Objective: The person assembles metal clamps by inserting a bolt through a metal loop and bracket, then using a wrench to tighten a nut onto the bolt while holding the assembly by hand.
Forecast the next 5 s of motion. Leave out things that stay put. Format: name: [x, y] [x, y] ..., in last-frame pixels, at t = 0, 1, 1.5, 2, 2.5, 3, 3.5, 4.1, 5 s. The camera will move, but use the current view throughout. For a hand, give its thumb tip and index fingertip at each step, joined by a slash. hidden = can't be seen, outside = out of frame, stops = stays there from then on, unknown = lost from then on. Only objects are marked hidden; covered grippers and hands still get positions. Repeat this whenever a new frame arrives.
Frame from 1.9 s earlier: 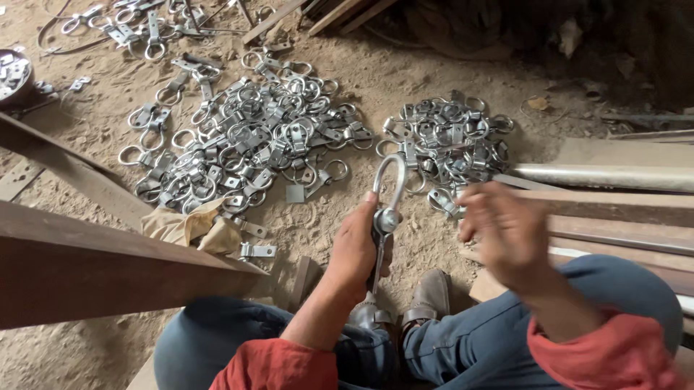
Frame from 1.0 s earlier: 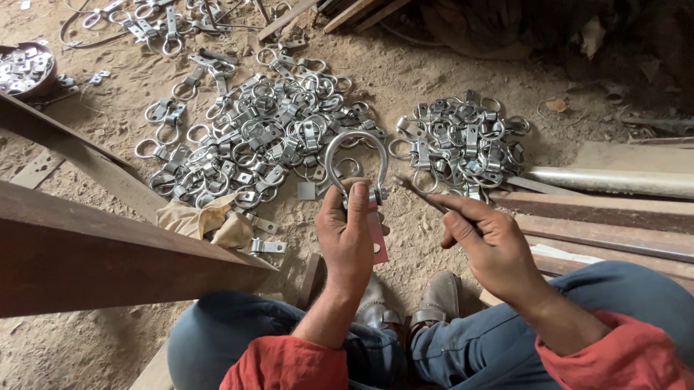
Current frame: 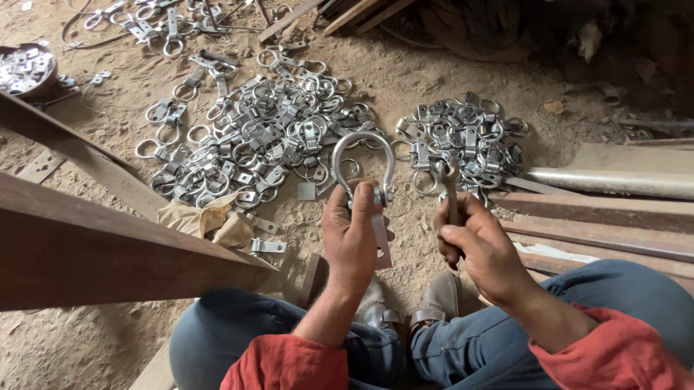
open-ended steel wrench: [452, 208] [458, 211] [463, 207] [464, 210] [466, 211] [518, 200] [437, 261] [504, 194] [498, 193]
metal loop clamp with bracket: [368, 195] [413, 214] [424, 213] [428, 218] [431, 218] [444, 237] [410, 255] [430, 219] [441, 210]
left hand: [365, 189]/[375, 185] [418, 217]/[419, 203] [429, 227]/[431, 200] [432, 230]/[435, 203] [434, 233]/[436, 205] [442, 244]/[449, 223] [416, 237]/[418, 233] [433, 214]/[412, 230] [431, 209]/[440, 216]
right hand: [441, 227]/[436, 217] [437, 222]/[430, 224] [448, 214]/[442, 226] [454, 217]/[440, 227] [458, 220]/[440, 227] [482, 200]/[471, 190] [431, 255]/[425, 236] [479, 196]/[466, 209] [487, 183]/[471, 195]

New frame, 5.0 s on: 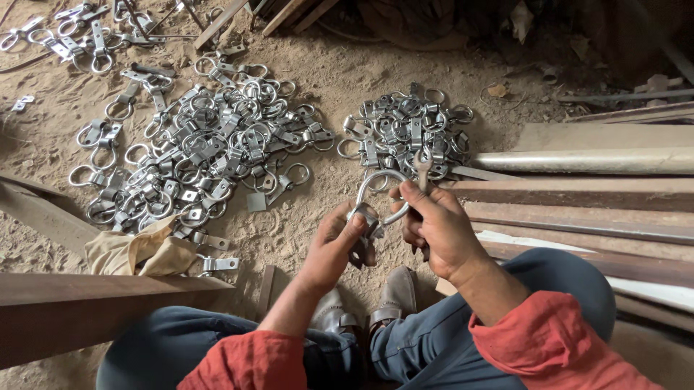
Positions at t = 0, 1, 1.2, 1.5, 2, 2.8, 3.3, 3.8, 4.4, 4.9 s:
open-ended steel wrench: [424, 193] [459, 227] hidden hidden hidden [452, 169] [401, 269] [470, 178] [415, 252] [456, 190]
metal loop clamp with bracket: [371, 217] [319, 193] [324, 203] [327, 221] [327, 211] [384, 251] [356, 239] [377, 250] [359, 227] [403, 255]
left hand: [360, 218]/[374, 222] [302, 182]/[332, 201] [315, 185]/[348, 204] [321, 200]/[353, 215] [323, 193]/[353, 214] [406, 271]/[398, 240] [386, 229]/[376, 213] [393, 272]/[388, 241] [387, 224]/[378, 222] [411, 286]/[416, 256]
right hand: [412, 185]/[399, 197] [440, 213]/[427, 222] [432, 213]/[423, 222] [430, 202]/[421, 214] [415, 207]/[407, 230] [458, 185]/[428, 199] [387, 262]/[382, 252] [452, 191]/[428, 201] [401, 250]/[394, 240] [442, 202]/[422, 209]

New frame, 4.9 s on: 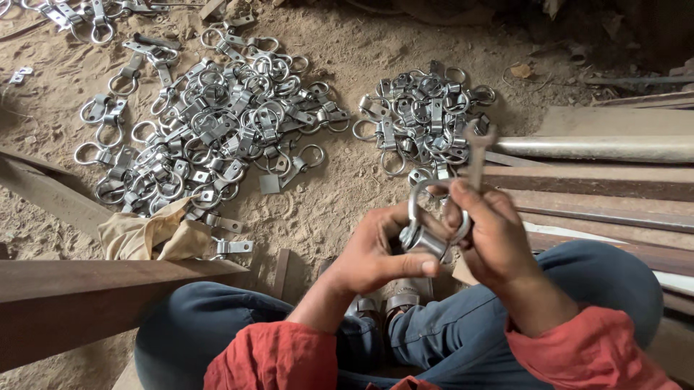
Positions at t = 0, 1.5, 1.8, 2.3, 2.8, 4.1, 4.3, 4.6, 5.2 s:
open-ended steel wrench: [475, 173] [433, 166] [449, 130] [470, 95] [434, 121] [400, 167] [408, 149] [445, 109] [422, 150]
metal loop clamp with bracket: [429, 238] [438, 188] [435, 178] [428, 105] stops
left hand: [433, 270]/[436, 240] [382, 256]/[366, 224] [389, 273]/[382, 240] [387, 270]/[383, 239] [381, 264]/[374, 233] [385, 264]/[377, 233] [389, 257]/[377, 219] [334, 180]/[370, 150] [310, 133]/[317, 138]
right hand: [460, 186]/[439, 192] [425, 169]/[429, 165] [450, 142]/[452, 145] [470, 108]/[466, 107] [432, 129]/[428, 122] [404, 175]/[395, 162] [409, 156]/[396, 152] [476, 91]/[429, 112] [418, 166]/[420, 144]

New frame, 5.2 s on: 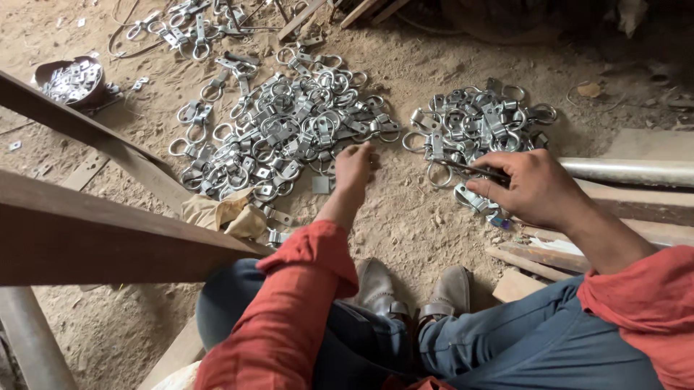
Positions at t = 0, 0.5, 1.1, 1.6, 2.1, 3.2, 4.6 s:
open-ended steel wrench: [475, 171] [479, 184] [475, 194] [487, 173] [472, 163] [462, 149] [402, 230]
metal loop clamp with bracket: hidden hidden [310, 138] [309, 122] [361, 84] [392, 220] [377, 200]
left hand: [367, 144]/[374, 149] [319, 144]/[308, 161] [313, 148]/[316, 167] [308, 127]/[318, 138] [326, 112]/[343, 133] [368, 188]/[402, 196] [345, 161]/[366, 181]
right hand: [469, 187]/[474, 165] [465, 198]/[463, 178] [474, 211]/[473, 190] [464, 185]/[467, 183] [464, 147]/[440, 152] [444, 158]/[432, 147] [408, 230]/[407, 261]

